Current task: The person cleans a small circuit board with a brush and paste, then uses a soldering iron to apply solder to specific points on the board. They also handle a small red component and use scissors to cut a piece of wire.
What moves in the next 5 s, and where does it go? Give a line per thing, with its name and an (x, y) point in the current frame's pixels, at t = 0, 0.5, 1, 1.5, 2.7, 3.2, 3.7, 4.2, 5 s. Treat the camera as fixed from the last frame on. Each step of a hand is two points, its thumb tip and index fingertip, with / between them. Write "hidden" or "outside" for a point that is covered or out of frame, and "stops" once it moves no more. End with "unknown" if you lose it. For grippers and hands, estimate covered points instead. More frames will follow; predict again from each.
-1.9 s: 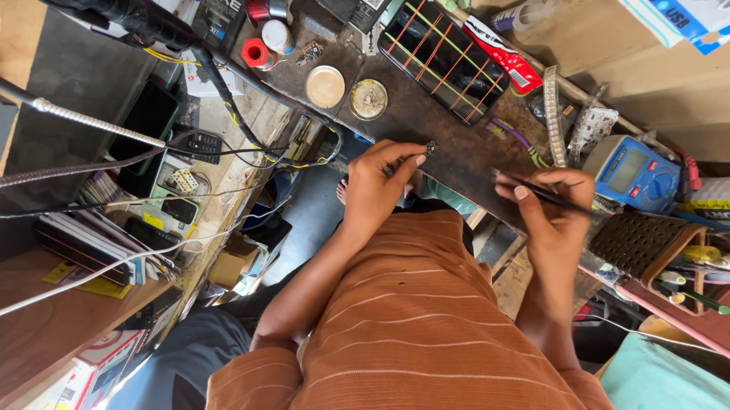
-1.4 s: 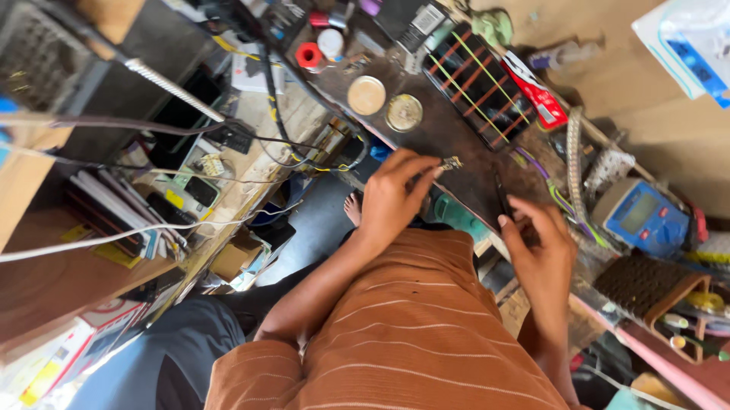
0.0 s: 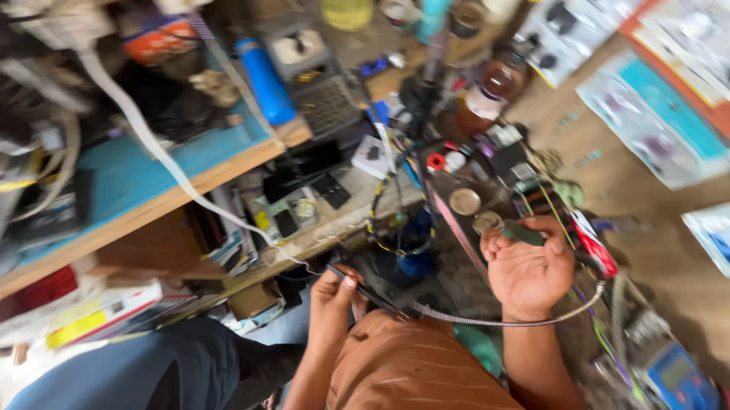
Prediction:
black tweezers: (365, 290) (379, 277) (386, 274) (409, 265) (506, 293) (506, 288) (506, 284) (497, 285) (484, 287)
green-handled soldering iron: (522, 233) (563, 309) (574, 346) (565, 347) (577, 307) (591, 319) (547, 338) (557, 338) (570, 315)
small paste jar with orange label: (453, 165) (453, 165) (453, 165) (453, 165) (556, 308) (573, 325) (530, 320) stops
small white jar lid: (454, 162) (454, 162) (454, 162) (454, 162) (545, 297) (568, 312) (524, 306) (494, 248) (452, 169)
left hand: (355, 276)/(359, 280) (372, 255)/(378, 263) (390, 247)/(397, 264) (415, 261)/(418, 281) (536, 320)/(550, 287) (556, 330)/(571, 299) (534, 293)/(511, 302) (475, 215)/(453, 205) (507, 320)/(512, 295)
right hand: (558, 242)/(529, 227) (598, 325)/(568, 307) (589, 369)/(586, 351) (582, 370)/(576, 352) (560, 355)/(572, 326) (556, 340)/(586, 337) (520, 332)/(524, 336) (522, 328)/(532, 336) (520, 337)/(560, 336)

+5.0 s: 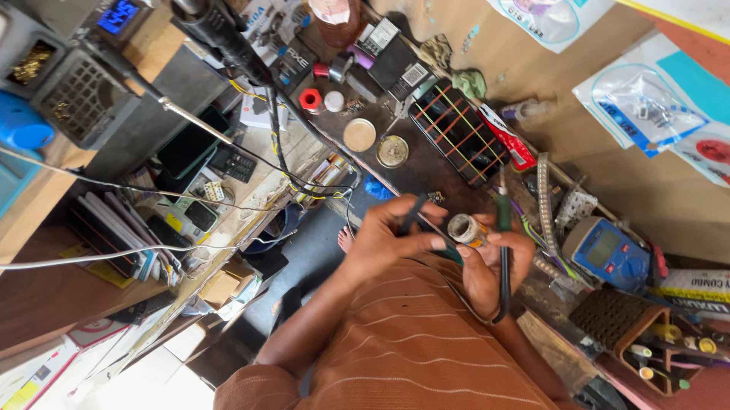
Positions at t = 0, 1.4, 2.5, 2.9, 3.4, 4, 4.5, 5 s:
black tweezers: (411, 216) (360, 219) (362, 222) (342, 200) (329, 186) (354, 111) (314, 67) (323, 128)
green-handled soldering iron: (503, 214) (419, 240) (422, 242) (497, 246) (518, 247) (518, 237) stops
small paste jar with orange label: (465, 230) (400, 211) (405, 217) (376, 191) (358, 175) (374, 108) stops
small spool of red wire: (322, 71) (322, 71) (322, 71) (322, 71) (322, 71) (322, 71) (322, 71) (343, 121)
left hand: (440, 242)/(440, 215) (392, 224)/(387, 203) (395, 228)/(389, 207) (375, 205)/(365, 176) (362, 191)/(352, 165) (378, 119)/(363, 93) (320, 73)/(318, 54) (323, 62)/(314, 31)
right hand: (460, 250)/(496, 238) (419, 257)/(423, 232) (422, 270)/(417, 243) (527, 259)/(508, 243) (546, 257)/(526, 244) (546, 252)/(529, 239) stops

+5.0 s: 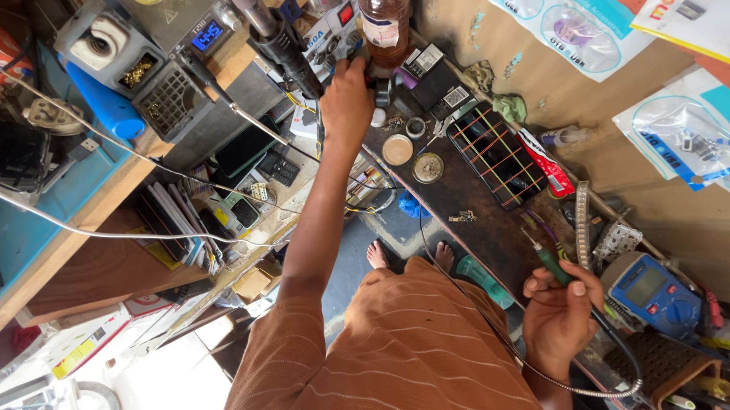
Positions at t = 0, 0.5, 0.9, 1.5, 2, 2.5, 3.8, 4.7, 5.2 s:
black tweezers: (363, 141) (366, 208) (387, 239) (398, 235) (399, 240) (401, 239) (400, 239) (382, 240) (370, 234)
green-handled soldering iron: (552, 265) (529, 252) (496, 230) (497, 213) (498, 211) (498, 217) (487, 219) (506, 236) (490, 198)
small spool of red wire: (382, 135) (397, 184) (423, 225) (434, 243) (426, 248) (423, 248) (405, 263) (391, 257) (380, 248)
left hand: (370, 82)/(365, 54) (390, 200)/(387, 176) (415, 239)/(414, 213) (436, 255)/(441, 221) (431, 249)/(439, 241) (432, 247)/(433, 244) (434, 278)/(425, 263) (427, 265)/(424, 260) (415, 252)/(410, 250)
right hand: (581, 283)/(564, 269) (491, 274)/(506, 267) (442, 249)/(466, 246) (460, 246)/(479, 237) (472, 247)/(488, 234) (463, 263)/(486, 241) (454, 263)/(476, 243) (461, 263)/(487, 256) (453, 231)/(467, 218)

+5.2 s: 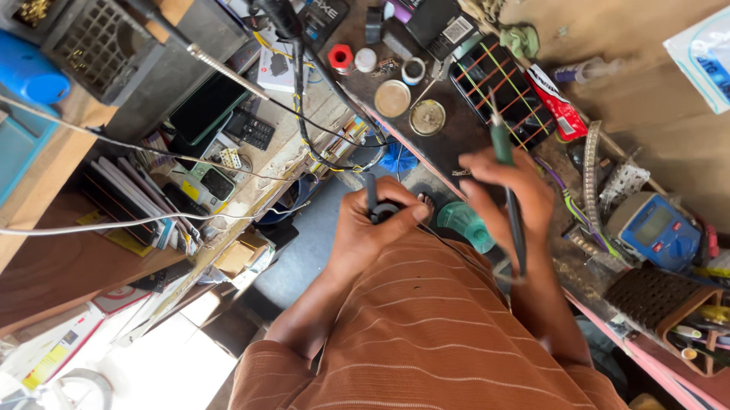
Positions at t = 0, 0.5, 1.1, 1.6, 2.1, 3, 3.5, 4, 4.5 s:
black tweezers: (372, 197) (340, 195) (361, 189) (364, 195) (364, 195) (365, 193) (356, 203) (347, 207) (382, 230)
green-handled soldering iron: (502, 147) (459, 86) (489, 175) (487, 186) (488, 185) (484, 187) (468, 117) (485, 158) (493, 227)
small spool of red wire: (386, 212) (354, 210) (377, 196) (379, 200) (380, 200) (381, 199) (373, 208) (365, 209) (390, 227)
round metal flux tin: (427, 117) (431, 115) (432, 181) (434, 184) (435, 183) (433, 183) (436, 136) (430, 124) (430, 124)
left hand: (422, 213)/(417, 211) (383, 203)/(381, 208) (404, 182)/(399, 173) (407, 187)/(402, 178) (409, 187)/(404, 178) (408, 184)/(405, 177) (405, 193)/(400, 186) (399, 191)/(390, 188) (429, 208)/(417, 199)
right hand: (460, 187)/(480, 172) (433, 139)/(445, 108) (429, 207)/(450, 193) (428, 211)/(453, 201) (429, 212)/(452, 202) (428, 212)/(449, 204) (432, 160)/(446, 133) (487, 206)/(483, 168) (536, 253)/(499, 214)

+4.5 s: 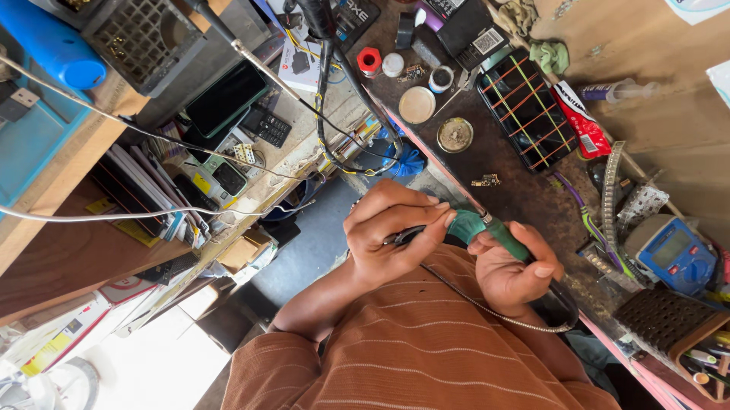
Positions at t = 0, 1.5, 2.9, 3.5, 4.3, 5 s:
black tweezers: (401, 237) (401, 253) stops
green-handled soldering iron: (508, 240) (488, 261) stops
left hand: (450, 218)/(440, 209) (451, 235)/(441, 227) stops
right hand: (550, 269)/(514, 227) (514, 300)/(502, 266) (515, 305)/(503, 269) stops

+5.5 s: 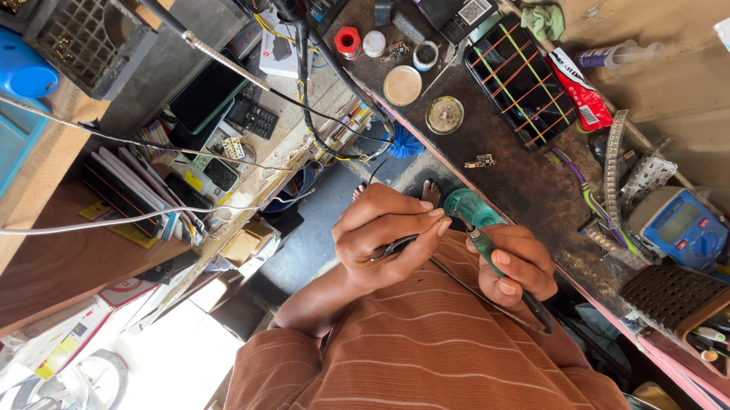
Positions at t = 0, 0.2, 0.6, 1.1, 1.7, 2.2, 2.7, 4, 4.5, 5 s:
black tweezers: (392, 246) (392, 246) (392, 246) (393, 246) (394, 247) (394, 247) (393, 279) (313, 229) stops
green-handled soldering iron: (486, 248) (486, 248) (485, 247) (488, 246) (486, 248) (488, 249) (542, 224) (485, 163) (514, 175) (520, 192)
left hand: (445, 226)/(434, 217) (446, 225)/(434, 216) (445, 226)/(434, 217) (446, 227)/(435, 218) (445, 227)/(436, 218) (445, 226)/(436, 219) (457, 240)/(451, 232) (357, 208)/(350, 204) stops
right hand: (514, 290)/(500, 254) (514, 290)/(500, 254) (510, 284)/(498, 255) (514, 284)/(502, 254) (512, 284)/(501, 256) (512, 287)/(500, 256) (499, 260)/(521, 246) (529, 170)/(529, 140) (527, 189)/(528, 167) (515, 206)/(509, 177)

